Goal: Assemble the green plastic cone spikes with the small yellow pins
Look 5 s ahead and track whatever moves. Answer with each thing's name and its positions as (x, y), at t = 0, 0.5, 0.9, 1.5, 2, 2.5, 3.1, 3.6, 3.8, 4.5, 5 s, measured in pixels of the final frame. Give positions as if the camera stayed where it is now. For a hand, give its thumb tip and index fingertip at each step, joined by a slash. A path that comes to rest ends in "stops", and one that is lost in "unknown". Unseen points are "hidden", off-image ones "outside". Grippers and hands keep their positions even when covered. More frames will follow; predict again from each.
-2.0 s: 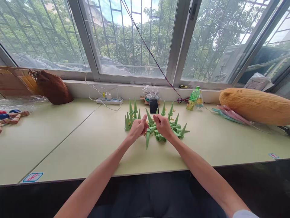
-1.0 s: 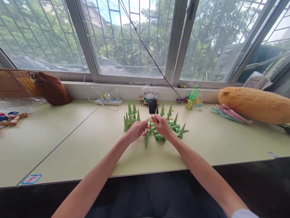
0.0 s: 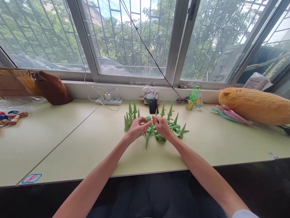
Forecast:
left hand: (153, 124)/(147, 123) (153, 125)/(149, 121) (153, 122)/(150, 119) (152, 121)/(149, 118) (152, 121)/(149, 118) (152, 121)/(151, 118) (151, 120)/(150, 126) (150, 119)/(150, 119) (148, 117)/(145, 115) (148, 120)/(146, 119) (150, 122)/(147, 124)
right hand: (153, 116)/(157, 124) (152, 116)/(157, 124) (152, 116)/(155, 125) (151, 116)/(154, 125) (151, 116)/(154, 125) (150, 116)/(154, 126) (151, 116)/(153, 126) (151, 116)/(153, 126) (152, 116)/(154, 124) (150, 118)/(149, 119) (152, 117)/(151, 116)

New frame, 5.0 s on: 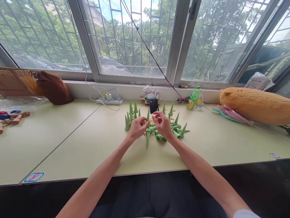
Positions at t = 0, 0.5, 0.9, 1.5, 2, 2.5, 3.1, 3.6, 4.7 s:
green plastic cone spike: (148, 116) (140, 112) (141, 112) (141, 112) (141, 113) (143, 115) (145, 118) (146, 120) hidden
left hand: (151, 122)/(148, 124) (145, 116)/(143, 117) (145, 116)/(144, 118) (145, 115)/(143, 117) (146, 116)/(144, 119) (147, 119)/(145, 122) (149, 122)/(146, 121) (150, 123)/(147, 120) (148, 119)/(147, 123)
right hand: (153, 117)/(152, 116) (145, 133)/(145, 133) (144, 134)/(144, 133) (146, 132)/(145, 133) (152, 121)/(151, 123) (151, 123)/(151, 124) (154, 121)/(153, 124) (154, 117)/(154, 120) (153, 117)/(156, 118)

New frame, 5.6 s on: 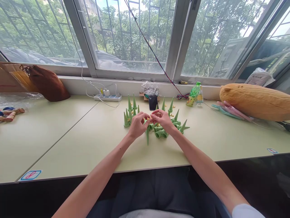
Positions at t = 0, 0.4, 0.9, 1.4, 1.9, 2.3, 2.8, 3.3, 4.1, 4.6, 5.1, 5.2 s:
green plastic cone spike: hidden hidden hidden hidden (148, 125) (146, 116) (143, 111) (144, 110) stops
left hand: (152, 119)/(150, 120) (150, 118)/(150, 119) (149, 115)/(145, 120) (148, 115)/(146, 119) (152, 122)/(148, 120) (146, 116)/(146, 115) (145, 113)/(145, 116) (147, 114)/(145, 116) stops
right hand: (150, 115)/(153, 115) (151, 116)/(152, 115) (155, 110)/(155, 110) (156, 110)/(155, 108) (154, 111)/(155, 114) (154, 111)/(154, 114) (151, 114)/(150, 117) (150, 115)/(150, 117) (150, 117)/(149, 116) (150, 117)/(149, 117) (150, 114)/(151, 119) (150, 114)/(152, 121)

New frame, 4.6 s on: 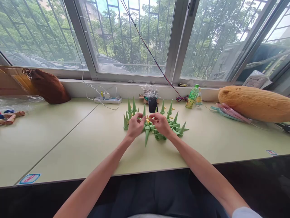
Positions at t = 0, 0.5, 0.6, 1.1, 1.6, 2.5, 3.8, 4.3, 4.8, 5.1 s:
right hand: (150, 119)/(149, 119) (150, 116)/(150, 121) (150, 116)/(152, 123) (149, 118)/(150, 121) (148, 120)/(149, 120) (149, 117)/(152, 124) (151, 116)/(154, 124) (150, 118)/(153, 123) (149, 118)/(151, 122) (150, 118)/(154, 124)

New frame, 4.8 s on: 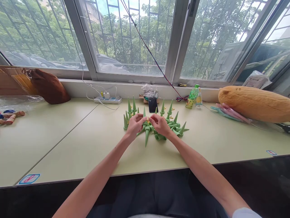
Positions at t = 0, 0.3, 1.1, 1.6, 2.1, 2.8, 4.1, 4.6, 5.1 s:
green plastic cone spike: (145, 114) (145, 114) (147, 112) (152, 118) (152, 113) (149, 113) (141, 114) (143, 110) (149, 119)
left hand: (148, 117)/(145, 117) (149, 117)/(145, 118) (149, 118)/(147, 116) (149, 119)/(149, 118) (145, 120)/(145, 120) (154, 132)/(153, 136) (154, 133)/(151, 137) (151, 127)/(147, 133) (150, 124)/(150, 120)
right hand: (149, 118)/(151, 122) (150, 118)/(154, 124) (151, 115)/(155, 123) (155, 112)/(155, 115) (155, 114)/(153, 114) (148, 108)/(148, 111) (137, 111)/(139, 115) (144, 105)/(145, 109) (151, 115)/(152, 118)

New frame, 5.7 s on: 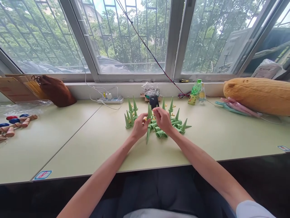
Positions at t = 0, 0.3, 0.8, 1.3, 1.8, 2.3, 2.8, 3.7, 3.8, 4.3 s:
green plastic cone spike: (150, 112) (146, 111) (141, 110) (138, 107) (136, 105) (136, 105) (137, 105) (144, 110) (145, 110) (146, 111)
left hand: (151, 119)/(150, 117) (150, 117)/(149, 117) (145, 115)/(143, 114) (142, 113)/(140, 110) (141, 111)/(139, 109) (141, 111)/(140, 110) (142, 111)/(140, 110) (147, 116)/(146, 115) stops
right hand: (155, 110)/(152, 113) (152, 113)/(151, 115) (151, 119)/(149, 118) (146, 121)/(144, 123) (140, 128)/(139, 129) (141, 128)/(140, 129) (141, 127)/(144, 130) (152, 114)/(150, 114) stops

